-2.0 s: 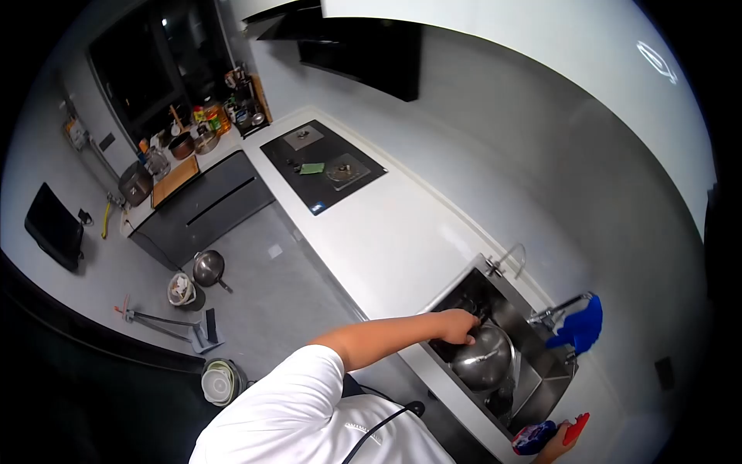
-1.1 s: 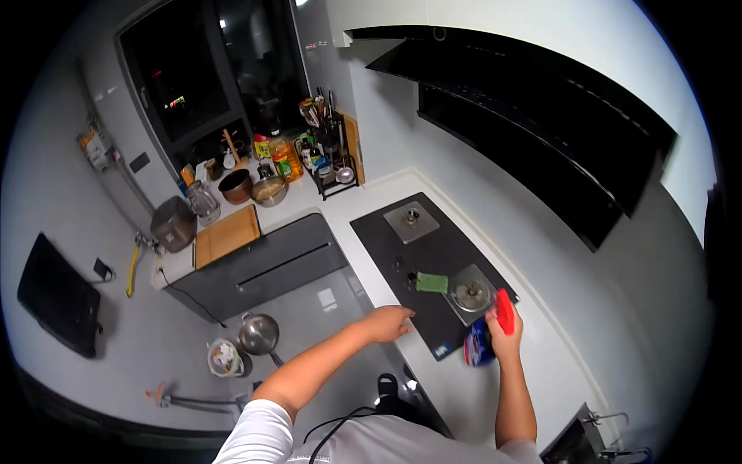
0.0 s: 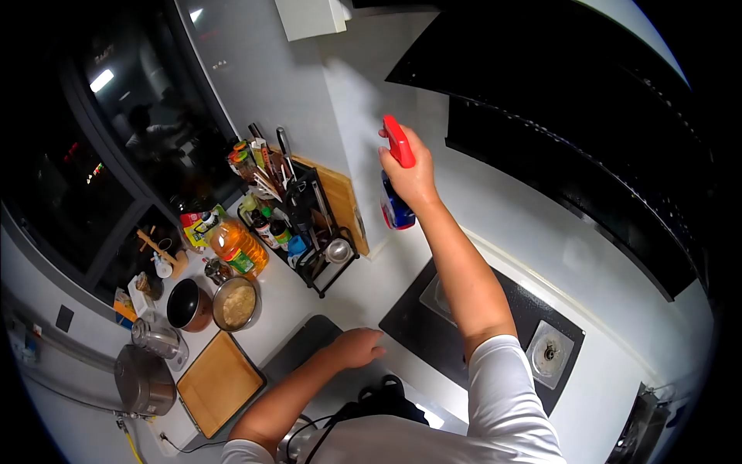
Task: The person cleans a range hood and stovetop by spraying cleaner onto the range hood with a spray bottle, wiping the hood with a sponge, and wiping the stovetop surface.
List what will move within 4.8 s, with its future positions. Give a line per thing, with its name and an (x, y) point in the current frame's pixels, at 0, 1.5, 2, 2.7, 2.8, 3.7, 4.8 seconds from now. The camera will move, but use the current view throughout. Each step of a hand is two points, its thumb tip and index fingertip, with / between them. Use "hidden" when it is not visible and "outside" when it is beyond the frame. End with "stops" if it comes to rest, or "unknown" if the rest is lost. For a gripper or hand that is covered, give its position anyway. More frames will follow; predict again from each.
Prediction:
blue spray bottle with red trigger: (397, 186) (408, 211) (428, 217) (437, 279) (438, 283) (451, 312) (445, 323)
left hand: (383, 352)/(380, 335) (362, 353)/(355, 343) (376, 352)/(368, 342) (378, 354)/(372, 343) (378, 355)/(374, 342) (381, 352)/(377, 338) (381, 350)/(378, 335)
right hand: (384, 149)/(389, 127) (402, 184)/(407, 168) (423, 192)/(430, 177) (423, 254)/(429, 241) (425, 255)/(432, 242) (435, 287)/(441, 277) (426, 301)/(430, 290)

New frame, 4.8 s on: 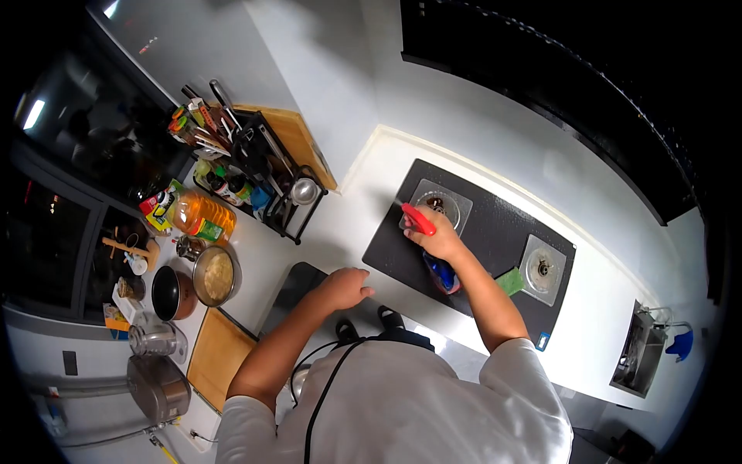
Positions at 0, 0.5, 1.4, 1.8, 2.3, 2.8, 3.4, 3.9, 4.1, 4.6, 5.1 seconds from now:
blue spray bottle with red trigger: (432, 253) (449, 250) (493, 274) (526, 298) (551, 315) (570, 281) (526, 250) (548, 251) (564, 259) (610, 297) (626, 308)
left hand: (371, 292)/(364, 275) (378, 292)/(372, 274) (383, 293)/(378, 277) (387, 291)/(384, 274) (394, 290)/(389, 275) (400, 299)/(396, 282) (380, 327)/(378, 305) (374, 330)/(371, 309) (376, 331)/(373, 310) (381, 339)/(380, 316) (452, 333)/(448, 311)
right hand: (407, 231)/(410, 218) (428, 225)/(435, 212) (498, 234)/(507, 232) (546, 261)/(552, 264) (581, 285)/(585, 289) (583, 250)/(592, 245) (531, 194)/(546, 181) (571, 198)/(586, 194) (592, 211)/(604, 211) (647, 265)/(653, 267) (650, 281)/(654, 280)

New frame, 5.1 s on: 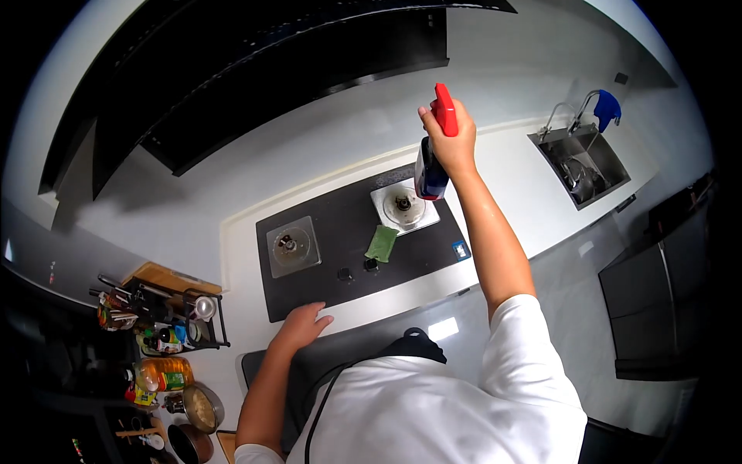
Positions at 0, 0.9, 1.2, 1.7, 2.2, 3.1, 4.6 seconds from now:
blue spray bottle with red trigger: (434, 154) (415, 113) (391, 137) (277, 193) (265, 232) (180, 274) (578, 118)
left hand: (332, 318)/(323, 305) (354, 298)/(343, 285) (353, 293)/(345, 280) (321, 314)/(311, 301) (299, 324)/(291, 307) (279, 346)/(274, 329) (400, 306)/(386, 292)
right hand: (422, 111)/(434, 104) (412, 74)/(416, 68) (376, 105)/(383, 88) (252, 174)/(252, 153) (214, 187)/(219, 156) (135, 239)/(137, 214) (570, 51)/(567, 38)

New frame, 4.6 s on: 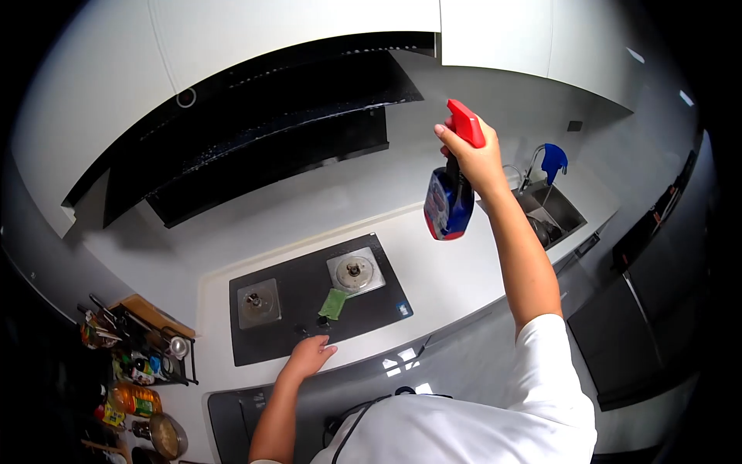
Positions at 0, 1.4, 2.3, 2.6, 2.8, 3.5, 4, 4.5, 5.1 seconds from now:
blue spray bottle with red trigger: (452, 182) (447, 173) (455, 168) (450, 163) (445, 160) (387, 192) (334, 228) (337, 223) (296, 234)
left hand: (335, 348)/(326, 338) (418, 281)/(404, 276) (429, 284)/(413, 281) (428, 286)/(413, 284) (429, 287)/(413, 285) (387, 309)/(369, 304) (360, 339)/(342, 339) (361, 316)/(344, 309) (328, 336)/(312, 330)
right hand: (438, 130)/(445, 116) (445, 159)/(437, 149) (453, 151)/(446, 144) (448, 146)/(442, 140) (443, 141)/(437, 136) (380, 169)/(373, 164) (318, 203)/(312, 193) (314, 202)/(307, 192) (273, 217)/(268, 209)

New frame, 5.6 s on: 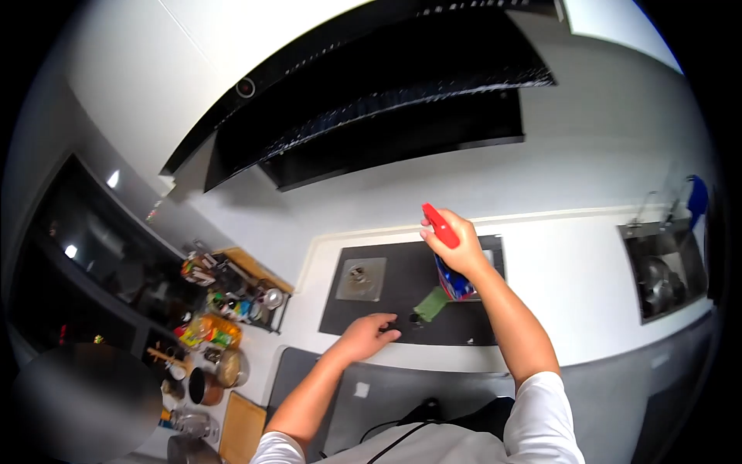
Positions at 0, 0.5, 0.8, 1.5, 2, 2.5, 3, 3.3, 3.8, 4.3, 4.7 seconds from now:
blue spray bottle with red trigger: (450, 261) (586, 311) (608, 309) (599, 305) (597, 306) (595, 305) (595, 305) (597, 303) (575, 259) (559, 158) (551, 190)
black glass range hood flap: (365, 79) (365, 79) (365, 79) (365, 79) (390, 73) (377, 79) (378, 90) (377, 92) (357, 91) stops
left hand: (399, 334)/(394, 316) (446, 234)/(448, 241) (489, 259)/(487, 264) (472, 205)/(475, 215) (390, 108)/(400, 121) (374, 108)/(383, 121) (381, 120)/(387, 133) (392, 128)/(398, 138) (416, 146)/(422, 171) (413, 277)/(408, 291) (415, 307)/(413, 320)
right hand: (426, 232)/(430, 215) (576, 281)/(578, 265) (600, 281)/(609, 264) (599, 289)/(608, 273) (599, 289)/(606, 275) (598, 287)/(606, 275) (598, 289)/(604, 276) (600, 287)/(604, 277) (568, 251)/(573, 228) (564, 115)/(557, 104) (550, 144)/(543, 129)

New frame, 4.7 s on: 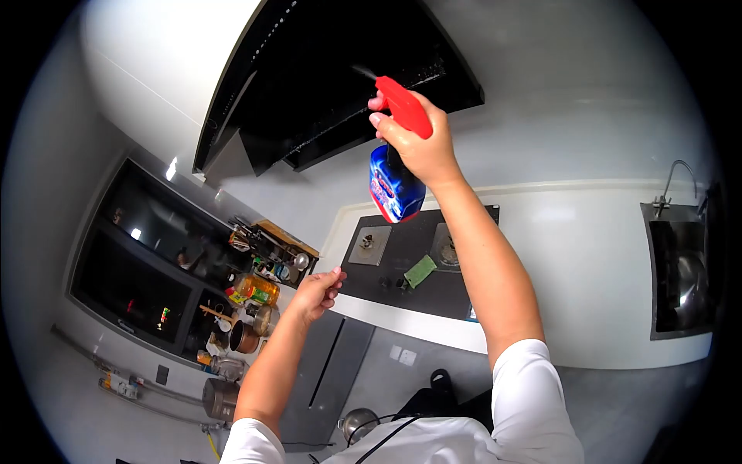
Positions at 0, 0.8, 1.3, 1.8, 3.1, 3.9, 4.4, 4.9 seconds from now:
blue spray bottle with red trigger: (398, 160) (298, 208) (268, 217) (255, 218) (265, 218) (311, 196) (312, 201) (290, 205)
left hand: (338, 267)/(343, 278) (307, 249)/(314, 256) (285, 237)/(292, 242) (276, 235)/(283, 240) (277, 239)/(285, 243) (304, 234)/(311, 241) (323, 232)/(331, 241) (329, 227)/(336, 236)
right hand: (376, 115)/(380, 100) (275, 184)/(281, 167) (248, 199)/(252, 187) (235, 206)/(239, 193) (239, 196)/(250, 184) (282, 156)/(305, 147) (285, 162)/(305, 153) (264, 160)/(276, 147)

